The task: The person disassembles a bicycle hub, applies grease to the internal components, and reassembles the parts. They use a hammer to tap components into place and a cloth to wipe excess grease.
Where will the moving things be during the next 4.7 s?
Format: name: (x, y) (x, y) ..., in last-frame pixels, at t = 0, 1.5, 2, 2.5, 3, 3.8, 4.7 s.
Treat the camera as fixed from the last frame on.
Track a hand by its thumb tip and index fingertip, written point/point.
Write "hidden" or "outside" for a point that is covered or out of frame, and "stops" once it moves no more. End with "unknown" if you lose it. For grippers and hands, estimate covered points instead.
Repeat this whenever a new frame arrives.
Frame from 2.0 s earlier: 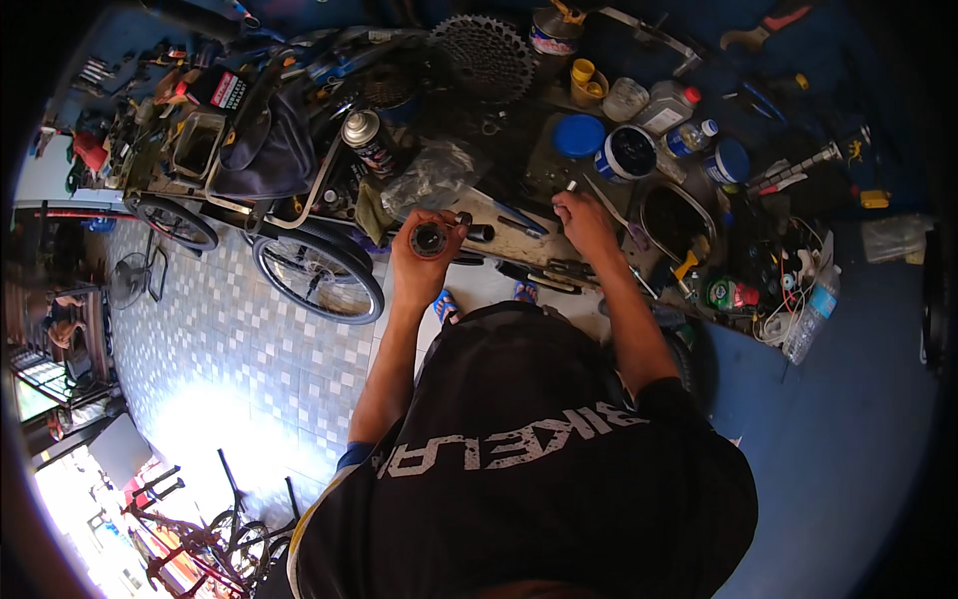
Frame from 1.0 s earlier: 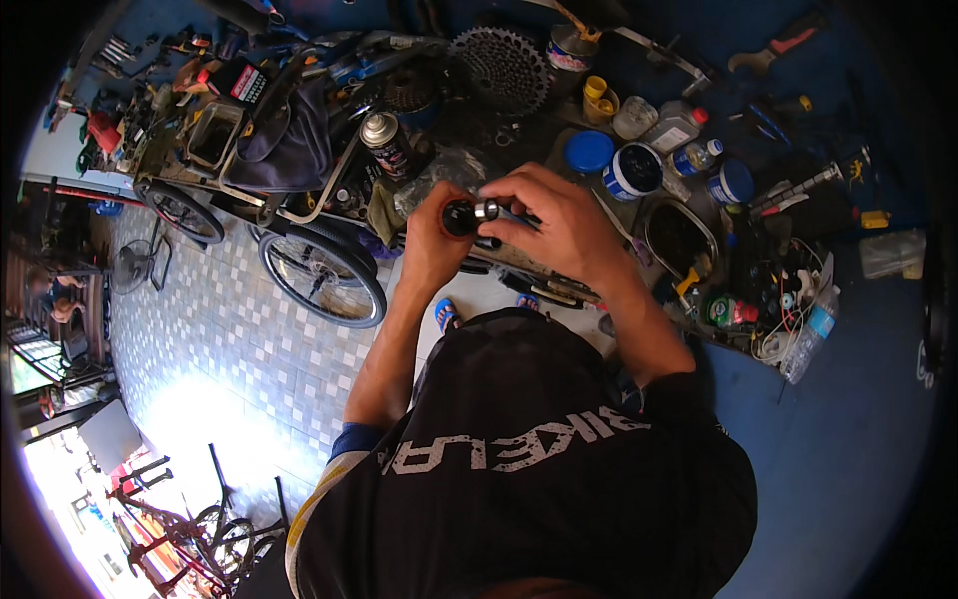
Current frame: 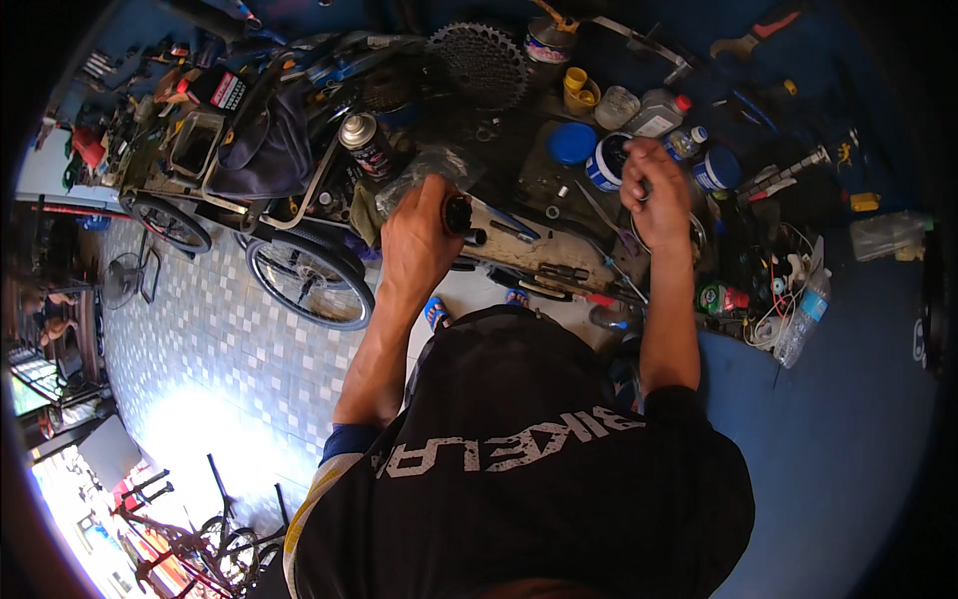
black freehub body with red ring: (457, 214) (445, 209) (442, 210) (442, 220) (445, 201) (445, 216) (473, 200)
silver cartridge bearing: (642, 187) (453, 200) (446, 207) (442, 222) hidden hidden hidden
left hand: (458, 205)/(446, 197) (466, 207)/(450, 195) (452, 207)/(441, 190) (459, 222)/(447, 201) (452, 247)/(436, 166) (444, 260)/(428, 182) (468, 220)/(470, 175)
right hand: (634, 154)/(623, 148) (459, 209)/(449, 189) (452, 210)/(454, 196) (448, 224)/(457, 200) (448, 236)/(448, 169) (453, 257)/(454, 184) (468, 190)/(448, 200)

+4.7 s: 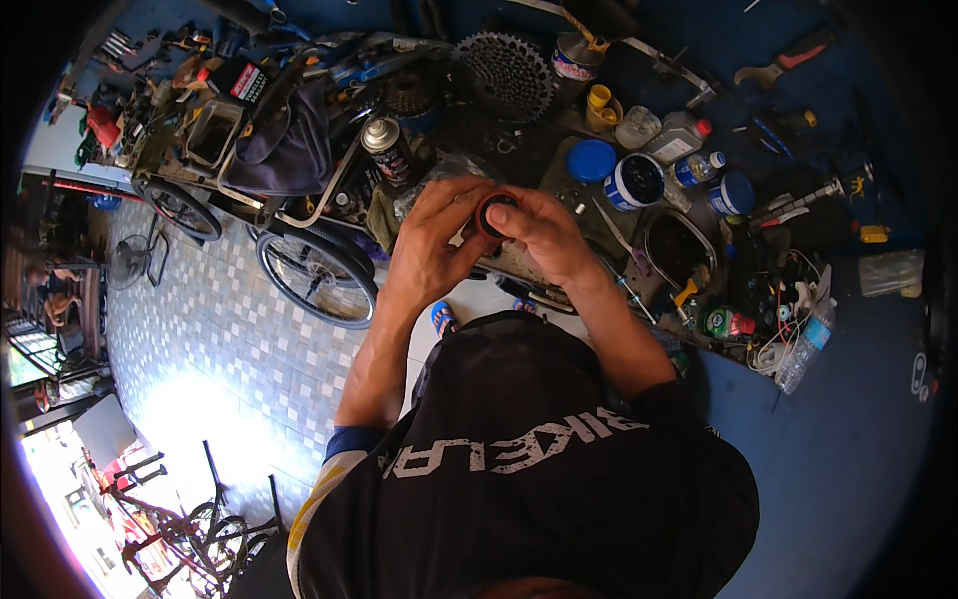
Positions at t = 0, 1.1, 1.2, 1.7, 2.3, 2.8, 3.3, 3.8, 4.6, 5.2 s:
black freehub body with red ring: (495, 216) (289, 216) (267, 224) (257, 239) (418, 344) (504, 391) (575, 387) stops
hammer with dark handle: hidden (253, 6) (253, 6) outside (139, 15) (534, 466) (541, 452) (577, 411) stops
left hand: (489, 235)/(494, 191) (298, 222)/(303, 205) (280, 232)/(284, 217) (268, 254)/(268, 241) (397, 245)/(412, 223) (499, 401)/(512, 387) (569, 394)/(580, 382) stops
right hand: (491, 206)/(470, 213) (240, 63)/(272, 0) (213, 37)/outside unknown

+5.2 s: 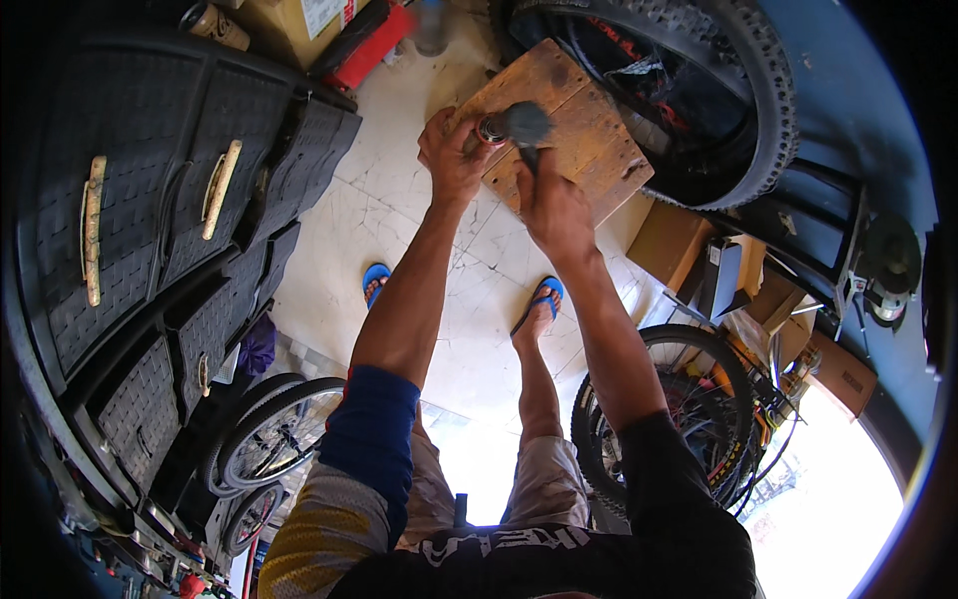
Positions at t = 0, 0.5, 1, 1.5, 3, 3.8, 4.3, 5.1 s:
black freehub body with red ring: (489, 132) (488, 134) (488, 134) (461, 141) (103, 526) (77, 512) (86, 500) (86, 492)
hammer with dark handle: (527, 144) (524, 145) (525, 149) (578, 155) hidden hidden hidden (312, 562)
left hand: (500, 143)/(481, 119) (501, 145)/(478, 122) (498, 145)/(482, 122) (474, 160)/(459, 145) (112, 531)/(90, 517) unknown
right hand: (520, 169)/(542, 169) (521, 168)/(540, 163) (523, 171)/(541, 167) (573, 175)/(594, 154) unknown

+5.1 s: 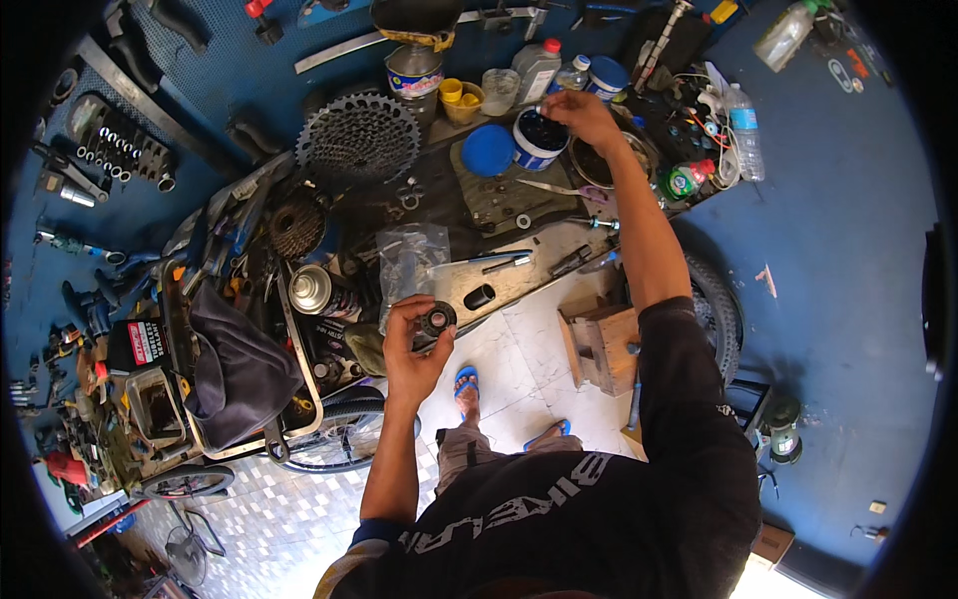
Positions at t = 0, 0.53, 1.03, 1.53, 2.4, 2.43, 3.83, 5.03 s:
black freehub body with red ring: (436, 320) (457, 312) (453, 309) (438, 311) (513, 270) (517, 272) (500, 266) (500, 271)
small metal spacer sleeve: (540, 109) (565, 113) (546, 119) (548, 149) (553, 262) (555, 264) (520, 263) hidden
left hand: (451, 331)/(429, 307) (470, 325)/(450, 298) (465, 321)/(445, 297) (453, 322)/(432, 298) (528, 282)/(514, 252) (531, 283)/(516, 254) (516, 279)/(500, 247) (517, 286)/(504, 251)
right hand: (544, 111)/(545, 105) (568, 117)/(558, 100) (548, 129)/(546, 112) (548, 134)/(547, 123) (567, 275)/(558, 245) (567, 280)/(560, 250) (538, 296)/(528, 268) (530, 308)/(535, 275)

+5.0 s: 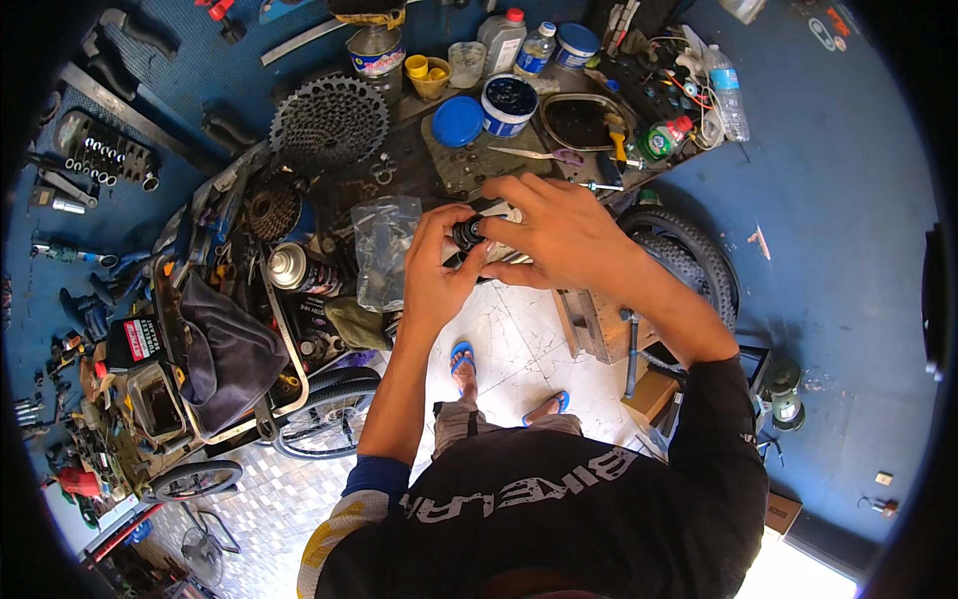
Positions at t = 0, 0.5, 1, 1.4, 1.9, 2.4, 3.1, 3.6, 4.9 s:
black freehub body with red ring: (467, 234) (445, 253) (451, 268) (455, 267) (444, 270) (457, 262) (471, 258) (490, 255) (585, 289)
silver cartridge bearing: (495, 188) (495, 188) (497, 186) (495, 187) (524, 156) (529, 186) (485, 255) (499, 254) (575, 301)
left hand: (486, 247)/(469, 213) (460, 262)/(442, 236) (464, 279)/(447, 255) (469, 277)/(452, 251) (459, 280)/(440, 254) (472, 272)/(456, 247) (486, 267)/(477, 238) (501, 271)/(498, 238) (577, 311)/(576, 267)
right hand: (498, 267)/(499, 233) (520, 199)/(523, 182) (496, 196)/(504, 178) (499, 196)/(503, 185) (530, 157)/(520, 162) (540, 182)/(531, 190) (494, 274)/(499, 259) (503, 252)/(505, 229) (585, 315)/(586, 281)

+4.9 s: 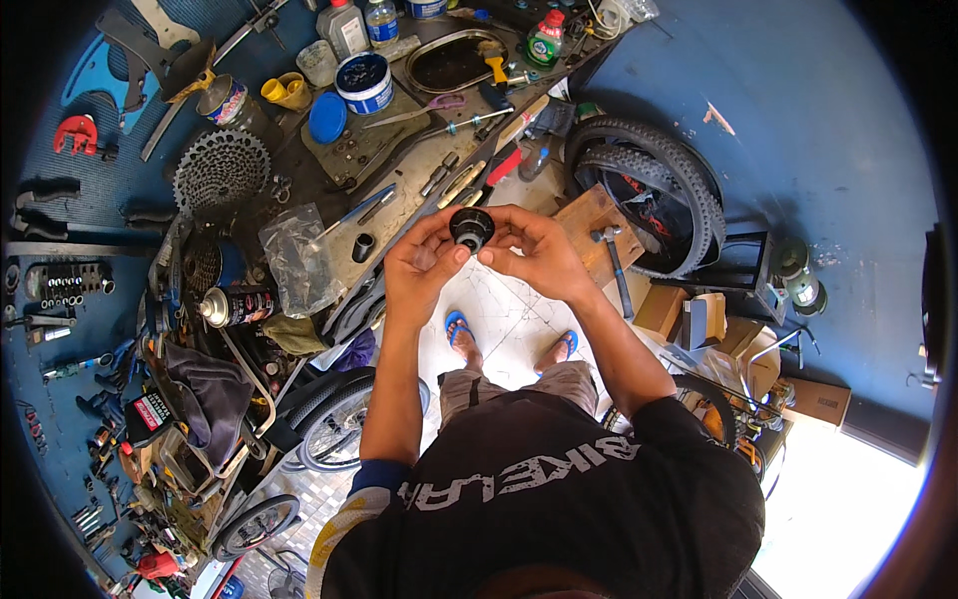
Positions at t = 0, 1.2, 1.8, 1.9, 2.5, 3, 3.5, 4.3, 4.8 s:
black freehub body with red ring: (472, 229) (581, 265) (574, 225) stops
silver cartridge bearing: (469, 244) (587, 262) (579, 222) (576, 223) hidden hidden hidden (576, 222) (576, 222)
hammer with dark handle: (614, 258) (614, 258) (607, 244) (606, 242) (587, 229) (589, 227) (586, 227) (622, 257) (622, 292)
left hand: (469, 255)/(457, 210) (575, 280)/(577, 258) (573, 233)/(569, 219) (571, 234)/(566, 221) (572, 235)/(564, 221) (573, 235)/(567, 221) (573, 235)/(565, 221) (575, 237)/(561, 207) (499, 240)/(493, 230)
right hand: (476, 256)/(473, 220) (587, 275)/(582, 269) (604, 256)/(612, 246) (604, 253)/(611, 247) (586, 241)/(592, 239) (587, 238)/(594, 239) (584, 239)/(592, 239) (614, 263)/(619, 264) (617, 297)/(622, 302)

